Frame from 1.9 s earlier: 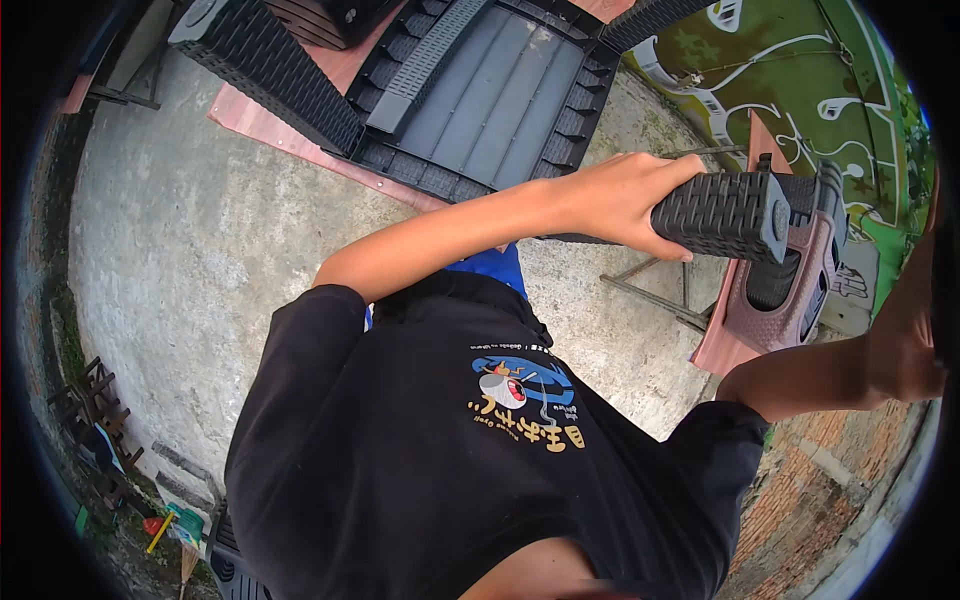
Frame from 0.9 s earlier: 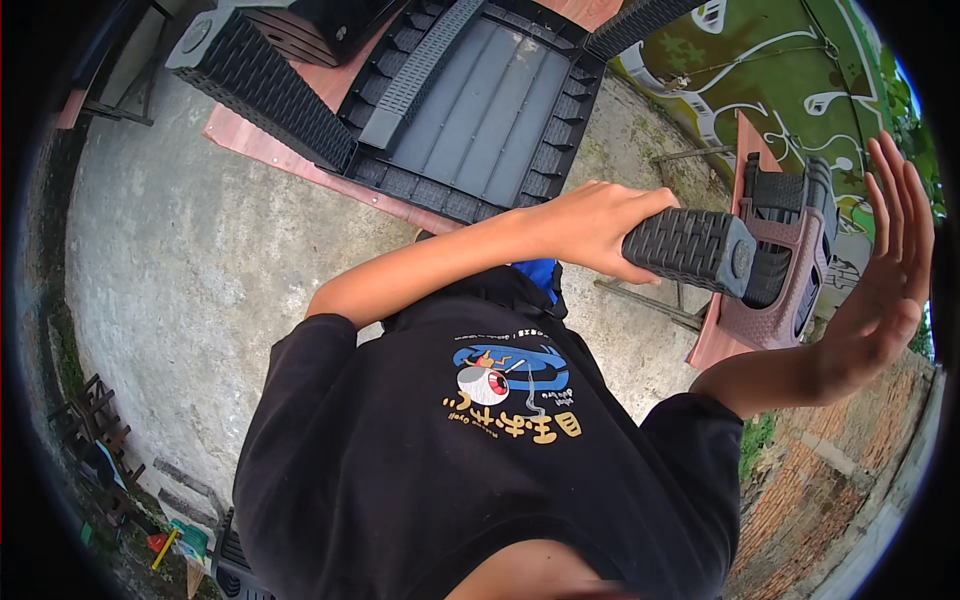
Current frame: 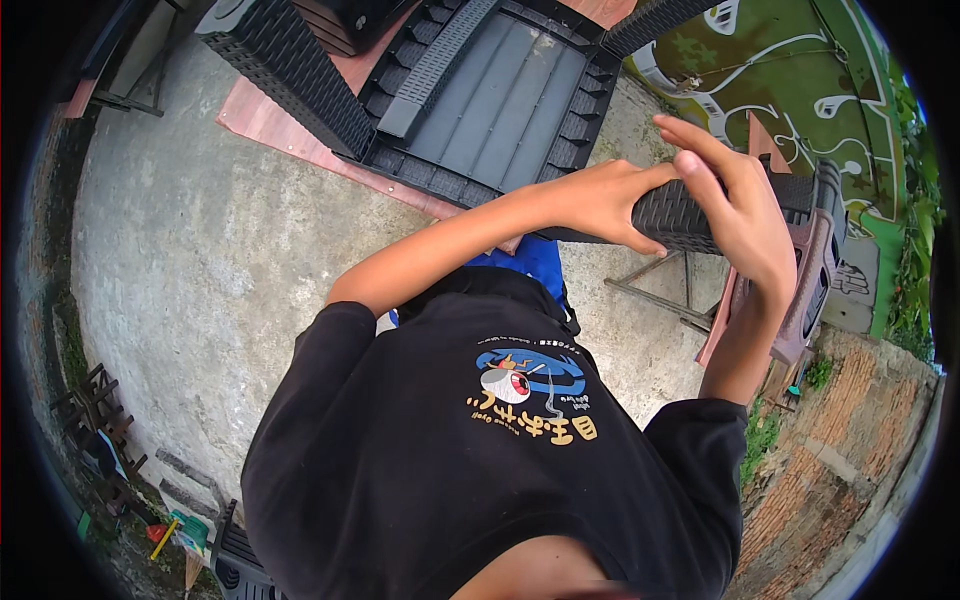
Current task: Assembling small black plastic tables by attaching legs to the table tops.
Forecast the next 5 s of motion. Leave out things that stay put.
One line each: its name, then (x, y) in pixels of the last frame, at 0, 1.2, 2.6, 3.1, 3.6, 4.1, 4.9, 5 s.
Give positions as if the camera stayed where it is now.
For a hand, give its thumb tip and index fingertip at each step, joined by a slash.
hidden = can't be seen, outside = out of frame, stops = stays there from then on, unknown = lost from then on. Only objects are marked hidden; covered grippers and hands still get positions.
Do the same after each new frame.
black woven-pattern table leg: (437, 63) (437, 63) (430, 62) (454, 68) outside outside outside outside
black woven-pattern table leg: (667, 214) (601, 207) (614, 238) stops
left hand: (661, 259)/(675, 194) (651, 261)/(607, 161) (618, 296)/(608, 294) (675, 190)/(669, 189) (680, 97)/(674, 91) outside outside outside
right hand: (769, 148)/(718, 108) (747, 241)/(743, 216) (466, 38)/(440, 21) (506, 37)/(461, 30) outside outside unknown

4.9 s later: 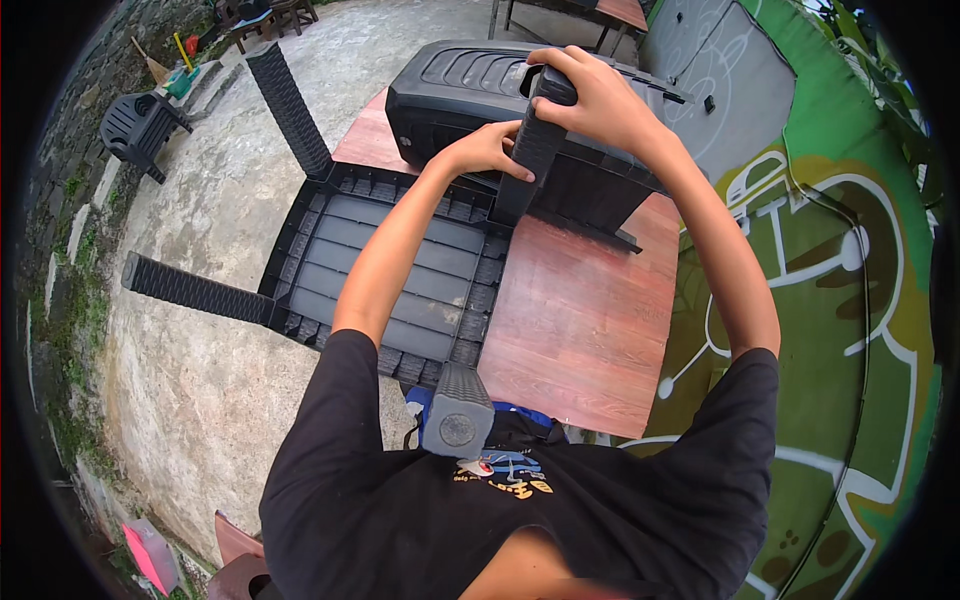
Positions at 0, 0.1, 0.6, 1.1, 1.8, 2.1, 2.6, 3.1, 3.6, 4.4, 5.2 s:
black woven-pattern table leg: (531, 150) (521, 148) (525, 132) (533, 135) (522, 137) (537, 142) (525, 139) (534, 140) (505, 138) (523, 147) (526, 157)
left hand: (528, 182)/(538, 141) (521, 179)/(530, 139) (522, 163)/(526, 129) (542, 177)/(513, 112) (542, 163)/(519, 110) (547, 169)/(532, 108) (536, 166)/(525, 111) (541, 165)/(539, 111) (517, 163)/(510, 115) (531, 171)/(522, 114) (534, 174)/(527, 132)
right hand: (541, 102)/(533, 59) (531, 97)/(524, 55) (524, 74)/(526, 39) (517, 80)/(545, 54) (516, 96)/(564, 62) (532, 102)/(570, 50) (517, 99)/(554, 51) (531, 97)/(573, 57) (490, 96)/(526, 44) (535, 70)/(573, 26) (488, 53)/(513, 60)

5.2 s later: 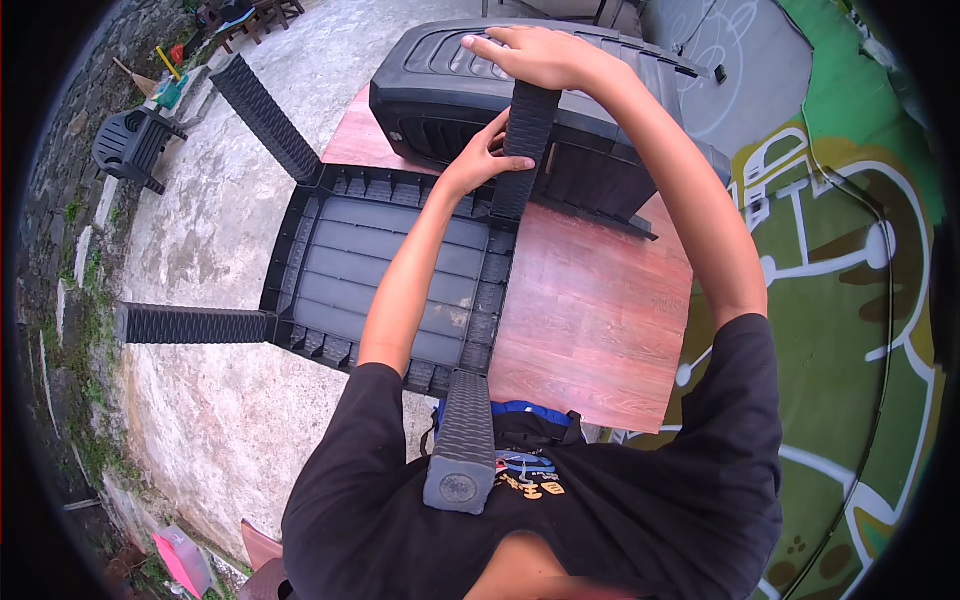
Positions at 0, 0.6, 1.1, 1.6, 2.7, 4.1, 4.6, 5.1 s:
black plastic table top: (387, 273) (387, 273) (387, 273) (387, 273) (345, 319) (148, 371) (151, 365) (163, 348)
black woven-pattern table leg: (525, 142) (524, 135) (520, 140) (527, 139) (533, 134) (130, 300) (151, 314) (172, 307)
black woven-pattern table leg: (195, 324) (195, 324) (195, 324) (195, 324) (168, 371) (118, 438) (123, 409) (132, 387)
left hand: (533, 167)/(523, 118) (531, 164)/(524, 114) (535, 165)/(522, 107) (335, 352)/(329, 346) (246, 360)/(234, 360) (150, 433)/(156, 448) (147, 411)/(153, 426) (152, 391)/(156, 405)
right hand: (464, 36)/(498, 40) (483, 53)/(514, 39) (483, 64)/(504, 40) (498, 307)/(518, 296) (465, 309)/(461, 272) (157, 296)/(161, 296) (154, 304)/(158, 308) (173, 294)/(178, 296)

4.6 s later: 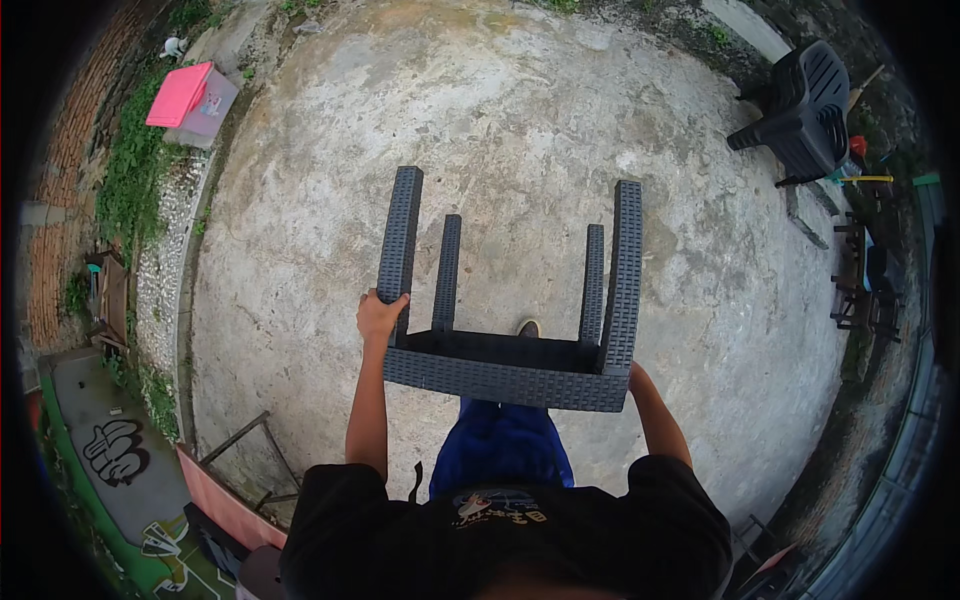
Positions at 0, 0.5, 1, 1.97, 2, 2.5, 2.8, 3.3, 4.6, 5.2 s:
black plastic table top: (502, 372) (529, 297) (528, 271) (540, 259) (539, 245) (564, 146) (552, 152) (555, 162) (538, 159) (540, 161)
black woven-pattern table leg: (593, 285) (588, 254) (585, 229) (588, 237) (585, 233) hidden hidden hidden hidden hidden
black woven-pattern table leg: (398, 247) (454, 175) (463, 179) (488, 151) (491, 140) hidden hidden hidden hidden hidden
left hand: (407, 298)/(379, 296) (448, 229)/(421, 228) (458, 230)/(436, 229) (417, 225)/(440, 232) (415, 207)/(438, 218) (475, 113)/(471, 123) (471, 116)/(463, 132) (470, 129)/(457, 146) (459, 134)/(443, 147) (446, 161)/(438, 161)
right hand: (607, 355)/(597, 359) (609, 306)/(602, 312) (613, 303)/(603, 303) (663, 289)/(642, 284) (668, 278)/(646, 278) (651, 185)/(644, 192) (632, 178)/(628, 194) (627, 189)/(630, 207) (616, 189)/(626, 204) (495, 346)/(495, 353)

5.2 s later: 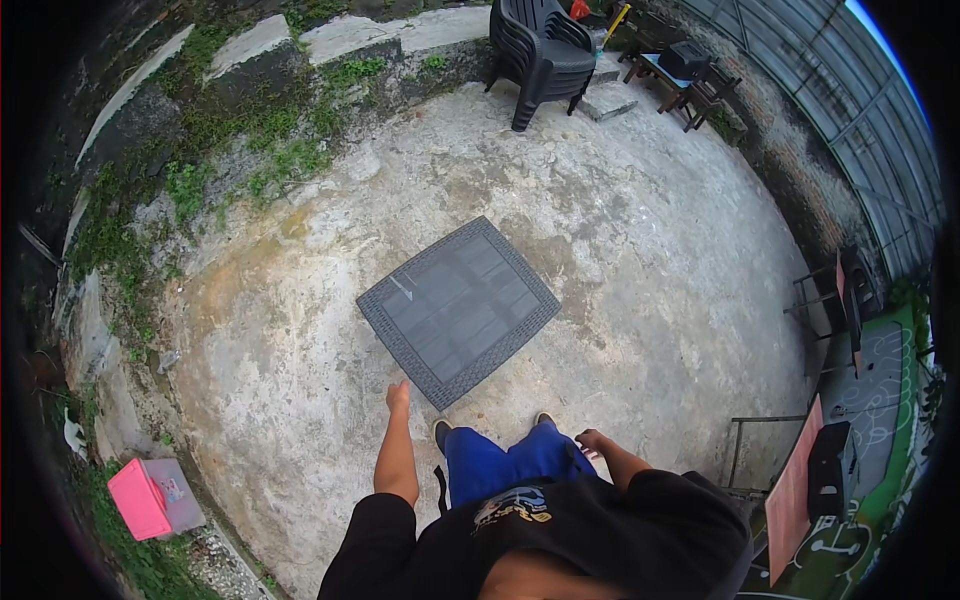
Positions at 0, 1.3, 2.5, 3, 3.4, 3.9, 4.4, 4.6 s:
black plastic table top: (458, 310) (458, 310) (458, 310) (427, 332) (351, 392) (328, 421) (315, 420) (317, 419)
left hand: (401, 381)/(392, 385) (443, 579)/(442, 573) (390, 364)/(369, 380) (375, 362)/(359, 365) (302, 422)/(286, 422) (282, 462)/(275, 459) (269, 458)/(256, 459) (337, 477)/(322, 462)
right hand: (566, 438)/(568, 440) (565, 471)/(562, 467) (490, 431)/(484, 429) (504, 504)/(500, 504) (515, 514)/(515, 514) (520, 510)/(519, 509) (518, 511)/(517, 511) (504, 518)/(508, 517)

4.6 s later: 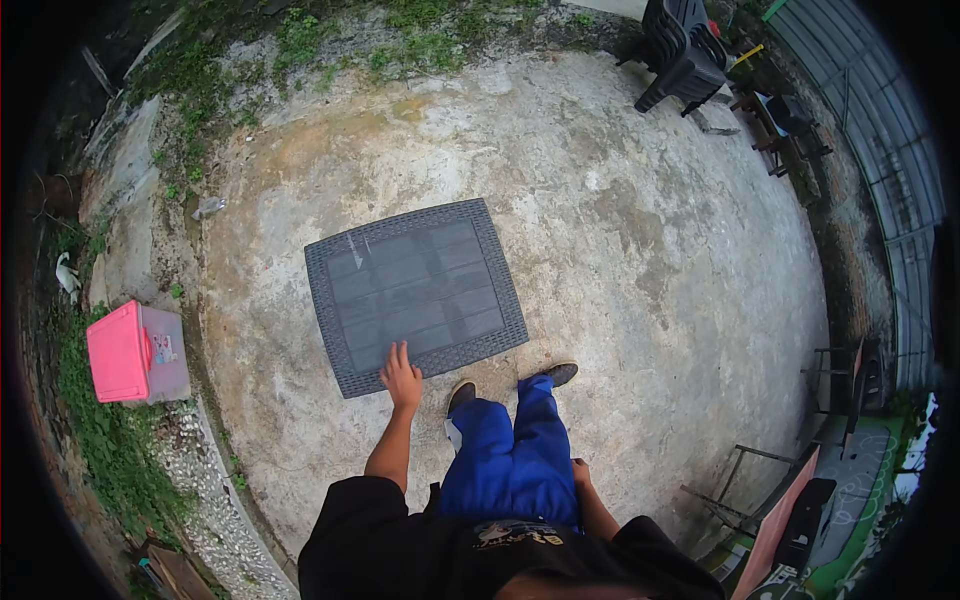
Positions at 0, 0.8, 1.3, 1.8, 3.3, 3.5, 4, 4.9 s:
left hand: (414, 369)/(403, 346) (633, 445)/(625, 439) (702, 542)/(701, 541) outside outside stops
right hand: (568, 457)/(567, 458) (560, 561)/(555, 557) (529, 557)/(526, 552) outside outside outside outside outside

